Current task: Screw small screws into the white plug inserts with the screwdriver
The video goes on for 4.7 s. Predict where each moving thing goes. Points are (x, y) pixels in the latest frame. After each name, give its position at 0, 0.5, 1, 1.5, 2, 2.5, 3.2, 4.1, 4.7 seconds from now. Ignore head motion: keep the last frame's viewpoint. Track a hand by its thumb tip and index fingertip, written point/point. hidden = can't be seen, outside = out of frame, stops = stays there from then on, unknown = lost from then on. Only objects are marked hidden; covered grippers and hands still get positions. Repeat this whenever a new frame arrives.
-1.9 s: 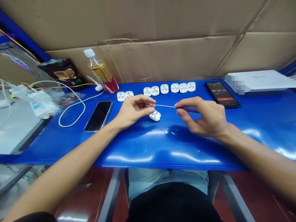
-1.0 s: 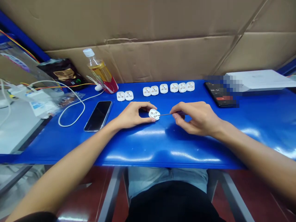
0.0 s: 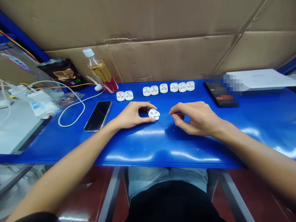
right hand: (175, 116)/(171, 117) (175, 116)/(171, 117) (175, 116)/(171, 117) (177, 116)/(171, 112) (174, 114)/(172, 110) (172, 115)/(169, 106) stops

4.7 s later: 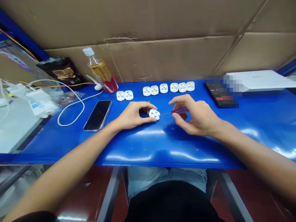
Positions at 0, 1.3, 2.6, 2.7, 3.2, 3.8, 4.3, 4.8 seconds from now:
white plug insert: (154, 115) (155, 115) (155, 116) (155, 116) (155, 117) (155, 119) (148, 115) (148, 113)
left hand: (158, 121)/(158, 110) (159, 122)/(158, 111) (158, 123)/(157, 112) (158, 123)/(157, 112) (158, 124)/(157, 113) (159, 126)/(157, 114) (147, 120)/(153, 110) (150, 116)/(148, 113)
right hand: (174, 115)/(169, 105) (174, 113)/(172, 106) (173, 113)/(171, 106) (174, 113)/(170, 105) (173, 112)/(172, 106) (170, 114)/(173, 114) (176, 110)/(173, 103) (174, 112)/(171, 106)

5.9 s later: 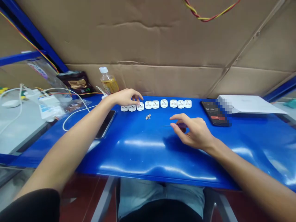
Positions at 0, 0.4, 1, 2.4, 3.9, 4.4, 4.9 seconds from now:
red-handled screwdriver: (176, 126) (171, 121) (163, 115) (165, 115) (169, 121) (171, 121) (172, 126)
white plug insert: (148, 105) (148, 105) (143, 131) (153, 129) stops
small metal screw: hidden hidden hidden hidden (152, 120) (155, 121) (155, 126)
left hand: (141, 104)/(143, 100) (151, 103)/(151, 101) (145, 130)/(145, 131) (149, 116)/(148, 113) (153, 121)/(154, 118) (154, 125)/(156, 119) (153, 136)/(158, 122)
right hand: (173, 125)/(171, 120) (170, 121)/(170, 122) (165, 118)/(162, 115) (167, 117)/(165, 115) (171, 124)/(167, 122) (169, 125)/(169, 122) (171, 128)/(169, 129)

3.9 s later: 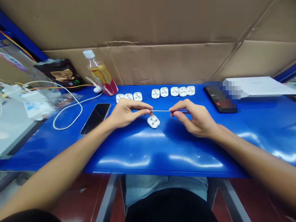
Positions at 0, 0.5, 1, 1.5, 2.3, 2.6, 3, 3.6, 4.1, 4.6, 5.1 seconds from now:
red-handled screwdriver: (172, 111) (174, 111) (175, 116) (176, 114) (175, 113) (176, 113) (176, 114) (176, 118) stops
small metal screw: (152, 111) (155, 112) (156, 118) (155, 113) (154, 112) (154, 112) (153, 113) (156, 120) stops
left hand: (153, 112)/(154, 109) (154, 117)/(157, 110) (154, 129)/(158, 114) (154, 117)/(156, 114) (156, 114)/(155, 111) (155, 115)/(155, 111) (155, 129)/(160, 110) (156, 130)/(160, 117) stops
right hand: (175, 114)/(170, 112) (172, 115)/(172, 112) (174, 119)/(172, 120) (175, 117)/(173, 117) (175, 117)/(174, 115) (175, 117)/(174, 116) stops

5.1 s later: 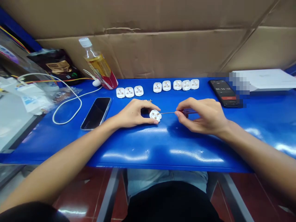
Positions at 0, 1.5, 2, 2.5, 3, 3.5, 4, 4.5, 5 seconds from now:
left hand: (160, 124)/(162, 111) (158, 111)/(158, 109) (158, 112)/(156, 109) (158, 110)/(158, 108) (158, 127)/(163, 107) (158, 124)/(161, 111) stops

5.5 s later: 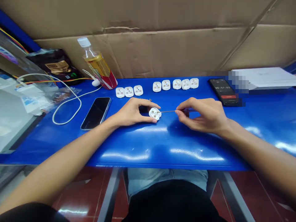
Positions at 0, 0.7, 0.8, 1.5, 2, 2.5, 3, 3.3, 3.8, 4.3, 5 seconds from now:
left hand: (158, 123)/(161, 109) (159, 122)/(161, 109) (159, 122)/(160, 109) (158, 120)/(161, 106) (159, 115)/(161, 105) (160, 111)/(157, 109) (159, 111)/(160, 111) (160, 117)/(163, 106) (159, 121)/(161, 108) stops

